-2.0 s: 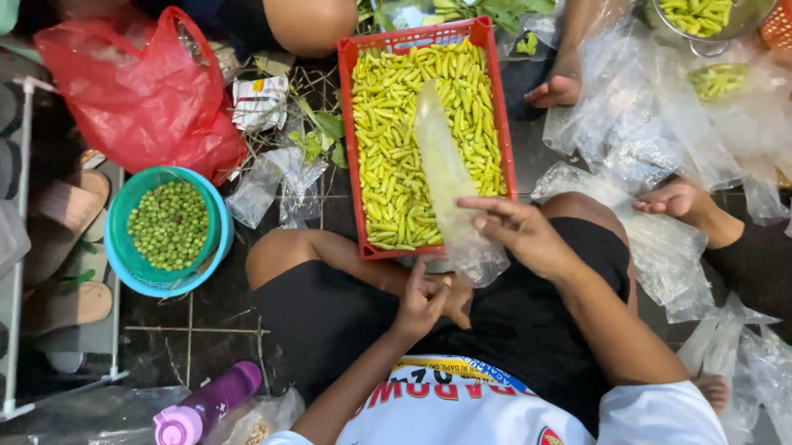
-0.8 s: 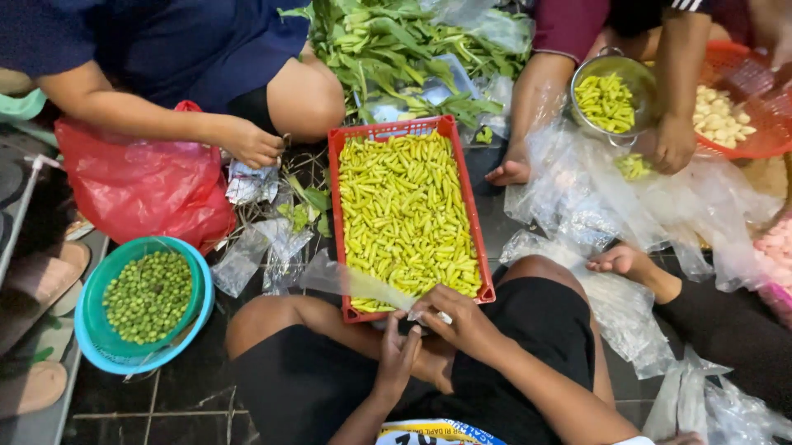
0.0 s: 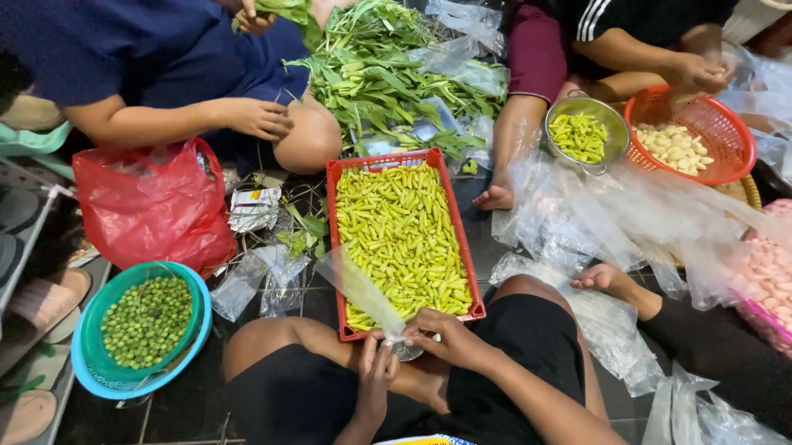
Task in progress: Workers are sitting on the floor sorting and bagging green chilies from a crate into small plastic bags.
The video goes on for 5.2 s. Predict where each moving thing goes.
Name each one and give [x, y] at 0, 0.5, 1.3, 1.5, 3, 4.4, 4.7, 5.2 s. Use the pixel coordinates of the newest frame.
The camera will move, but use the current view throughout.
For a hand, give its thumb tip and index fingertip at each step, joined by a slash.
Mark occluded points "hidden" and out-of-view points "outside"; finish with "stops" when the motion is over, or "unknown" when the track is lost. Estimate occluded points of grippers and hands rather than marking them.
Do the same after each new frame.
small clear plastic bag: [369, 297] [379, 329] [340, 329] [341, 328] [340, 325] [325, 296] [310, 299] [347, 278]
left hand: [386, 344]/[389, 338] [382, 349]/[387, 367] [346, 347]/[343, 370] [348, 343]/[350, 365] [343, 343]/[347, 366] [337, 322]/[344, 328] [336, 327]/[340, 327] [376, 291]/[380, 293]
right hand: [409, 342]/[399, 336] [415, 325]/[411, 334] [550, 291]/[570, 276] [593, 288]/[596, 287] [566, 334]/[575, 299] [372, 307]/[372, 302] [367, 299]/[361, 286] [405, 254]/[397, 248]

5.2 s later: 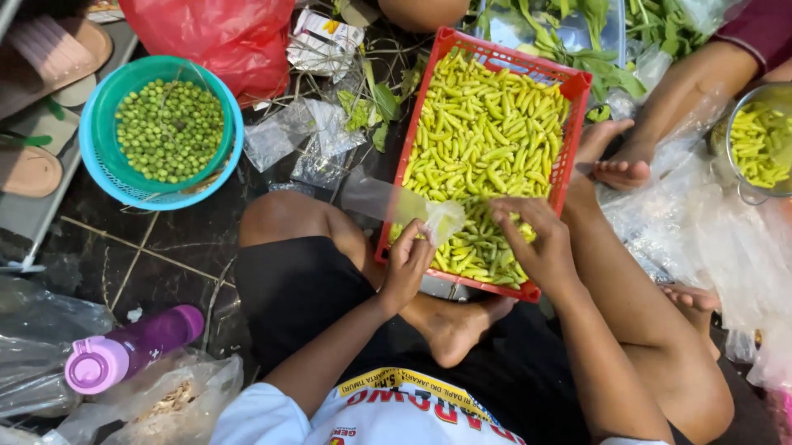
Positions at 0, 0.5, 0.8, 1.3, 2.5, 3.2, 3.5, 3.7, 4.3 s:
small clear plastic bag: [402, 206] [400, 204] [397, 205] [390, 201] [411, 225] [434, 234] [431, 241] [431, 243] [435, 252]
handful of green chilies: hidden hidden hidden hidden [502, 227] [517, 236] [516, 244] [506, 239] hidden
left hand: [428, 238]/[431, 243] [444, 240]/[448, 244] [444, 241]/[448, 241] [446, 240]/[447, 235] [483, 235]/[489, 234] [483, 250]/[495, 248] [480, 256]/[496, 250] [479, 257]/[496, 250] [477, 263]/[493, 258]
right hand: [489, 220]/[483, 208] [470, 243]/[458, 215] [493, 167]/[499, 150] [472, 216]/[470, 191] [499, 214]/[490, 199] [503, 250]/[501, 220] [507, 256]/[497, 227] [511, 255]/[501, 226] [499, 256]/[492, 241]

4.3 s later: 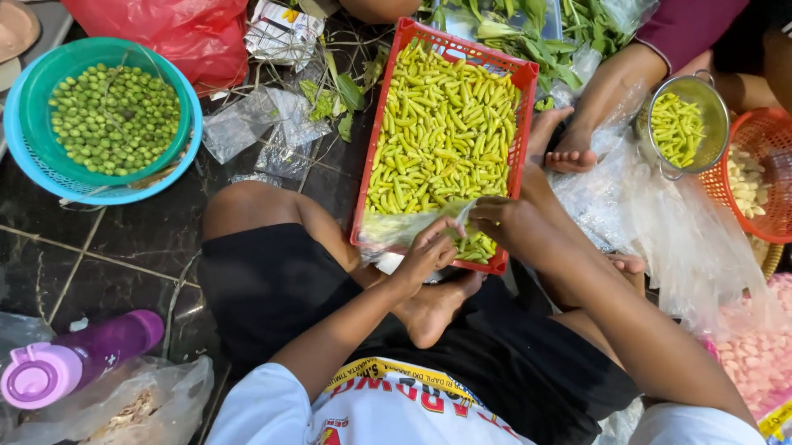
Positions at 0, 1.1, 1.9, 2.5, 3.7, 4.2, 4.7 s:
small clear plastic bag: [411, 227] [374, 215] [369, 225] [392, 220] [411, 215] stops
left hand: [452, 234]/[467, 228] [413, 212]/[417, 206] [434, 228]/[437, 217] [453, 224]/[459, 213] [446, 228]/[456, 216] [438, 223]/[450, 212] [431, 223]/[443, 211]
right hand: [472, 226]/[464, 213] [432, 206]/[433, 166] [439, 209]/[433, 204] [465, 222]/[453, 187] [468, 171]/[476, 145] [460, 207]/[455, 188] [488, 189]/[481, 167]

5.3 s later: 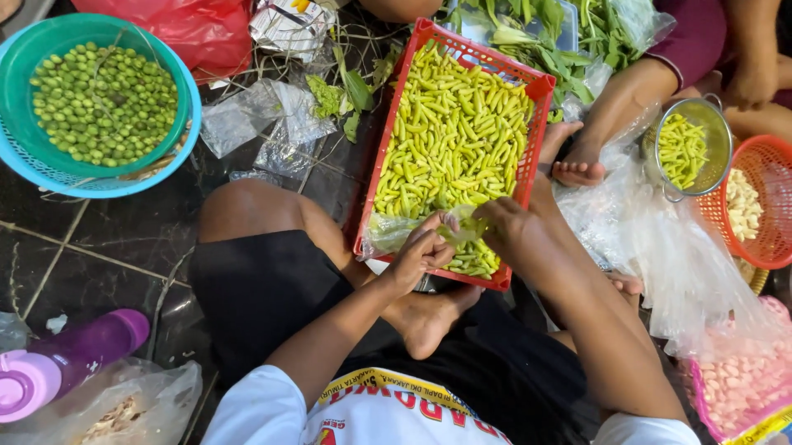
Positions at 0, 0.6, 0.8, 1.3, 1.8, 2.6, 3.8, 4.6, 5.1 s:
right hand: [490, 233]/[481, 215] [468, 213]/[465, 200] [473, 208]/[466, 201] [466, 224]/[460, 198] [463, 257]/[472, 225] [462, 214]/[460, 205] [460, 205]/[462, 180] [473, 213]/[477, 191] [475, 206]/[476, 194]

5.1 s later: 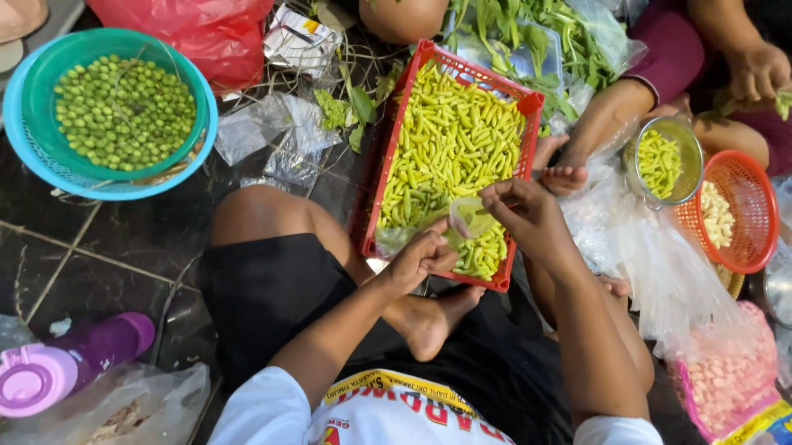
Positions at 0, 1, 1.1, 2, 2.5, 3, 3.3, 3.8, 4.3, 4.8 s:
small clear plastic bag: [439, 227] [441, 221] [441, 222] [425, 225] [427, 221] [435, 214] [446, 229] [527, 247] [493, 373] [492, 408]
left hand: [446, 239]/[472, 219] [444, 234]/[467, 221] [443, 236]/[466, 222] [448, 240]/[470, 226] [446, 241]/[469, 225] [440, 236]/[470, 218] [436, 235]/[472, 219] [419, 254]/[449, 222] [460, 370]/[471, 344] [477, 406]/[457, 403]
right hand: [481, 200]/[482, 189] [455, 242]/[465, 225] [468, 234]/[474, 225] [476, 210]/[470, 199] [480, 218]/[469, 196] [487, 212]/[477, 192] [488, 226]/[484, 210] [569, 269]/[566, 263] [551, 409]/[533, 386] outside

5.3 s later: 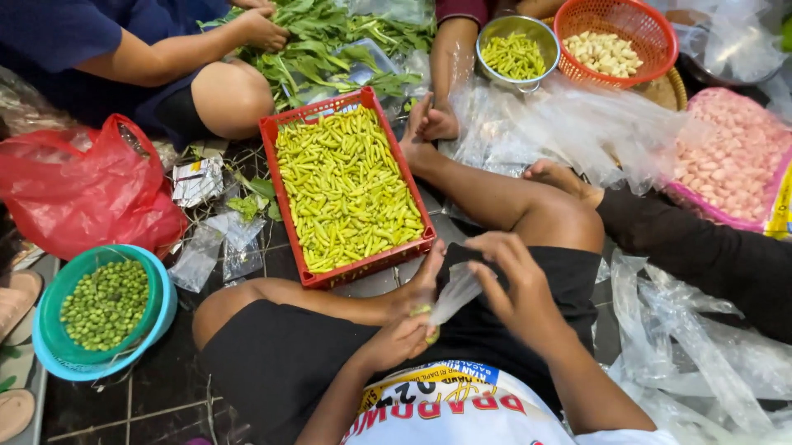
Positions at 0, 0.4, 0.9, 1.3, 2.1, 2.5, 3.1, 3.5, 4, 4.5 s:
small clear plastic bag: [448, 299] [426, 319] [432, 324] [440, 323] [450, 356] [400, 255] [380, 226] [368, 216] [375, 213] [399, 220]
left hand: [429, 324]/[430, 338] [425, 326]/[423, 331] [430, 328]/[433, 340] [434, 320]/[431, 330] [443, 331]/[445, 328] [388, 247]/[404, 247] [372, 227]/[384, 225] [384, 225]/[396, 228] [382, 233]/[392, 239] [402, 239]/[418, 240]
right hand: [471, 268]/[465, 248] [449, 338]/[464, 343] [455, 358]/[468, 356] [472, 319]/[471, 337] [447, 298]/[438, 302] [404, 228]/[405, 237] [381, 232]/[377, 215] [389, 229]/[392, 219] [389, 222]/[394, 222] [413, 227]/[416, 224]

